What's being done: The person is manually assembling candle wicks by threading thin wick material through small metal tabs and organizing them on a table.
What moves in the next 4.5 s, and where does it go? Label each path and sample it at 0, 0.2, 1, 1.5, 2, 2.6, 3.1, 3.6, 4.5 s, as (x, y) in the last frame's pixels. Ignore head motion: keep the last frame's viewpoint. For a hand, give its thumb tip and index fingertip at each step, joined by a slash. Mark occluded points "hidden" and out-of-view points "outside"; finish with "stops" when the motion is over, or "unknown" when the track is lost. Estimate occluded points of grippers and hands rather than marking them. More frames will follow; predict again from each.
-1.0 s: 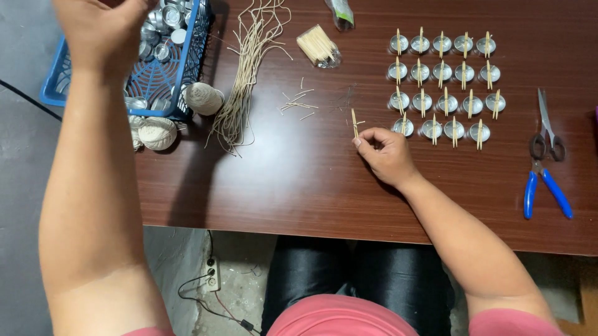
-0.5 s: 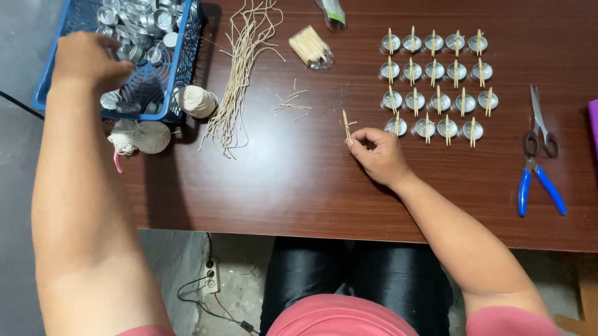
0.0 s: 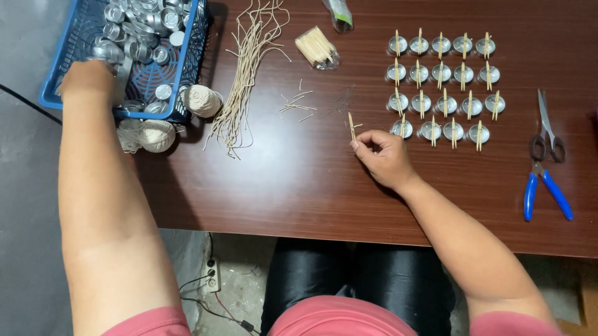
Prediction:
wooden stick wick holder with wick: (352, 127) (352, 127) (353, 126) (349, 127) (351, 125) (378, 114) (357, 129) (346, 140) (348, 139)
small aluminum tealight cup: hidden hidden hidden hidden hidden (310, 116) (340, 138) (344, 140) (347, 140)
right hand: (354, 144)/(353, 146) (354, 144)/(353, 147) (353, 140)/(352, 141) (350, 142)/(350, 142) (351, 141)/(350, 142) (373, 132)/(368, 137) (361, 146)/(358, 151) (351, 153)/(348, 159) (360, 151)/(365, 158)

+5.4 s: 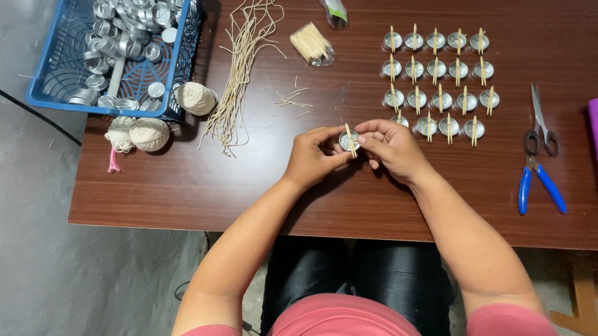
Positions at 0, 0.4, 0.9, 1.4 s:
wooden stick wick holder with wick: (350, 140) (362, 132) (477, 117) (505, 131)
small aluminum tealight cup: (349, 141) (361, 132) (475, 117) (503, 130)
right hand: (359, 140)/(359, 130) (372, 131)/(373, 126) (485, 116)/(487, 118) (516, 130)/(518, 135)

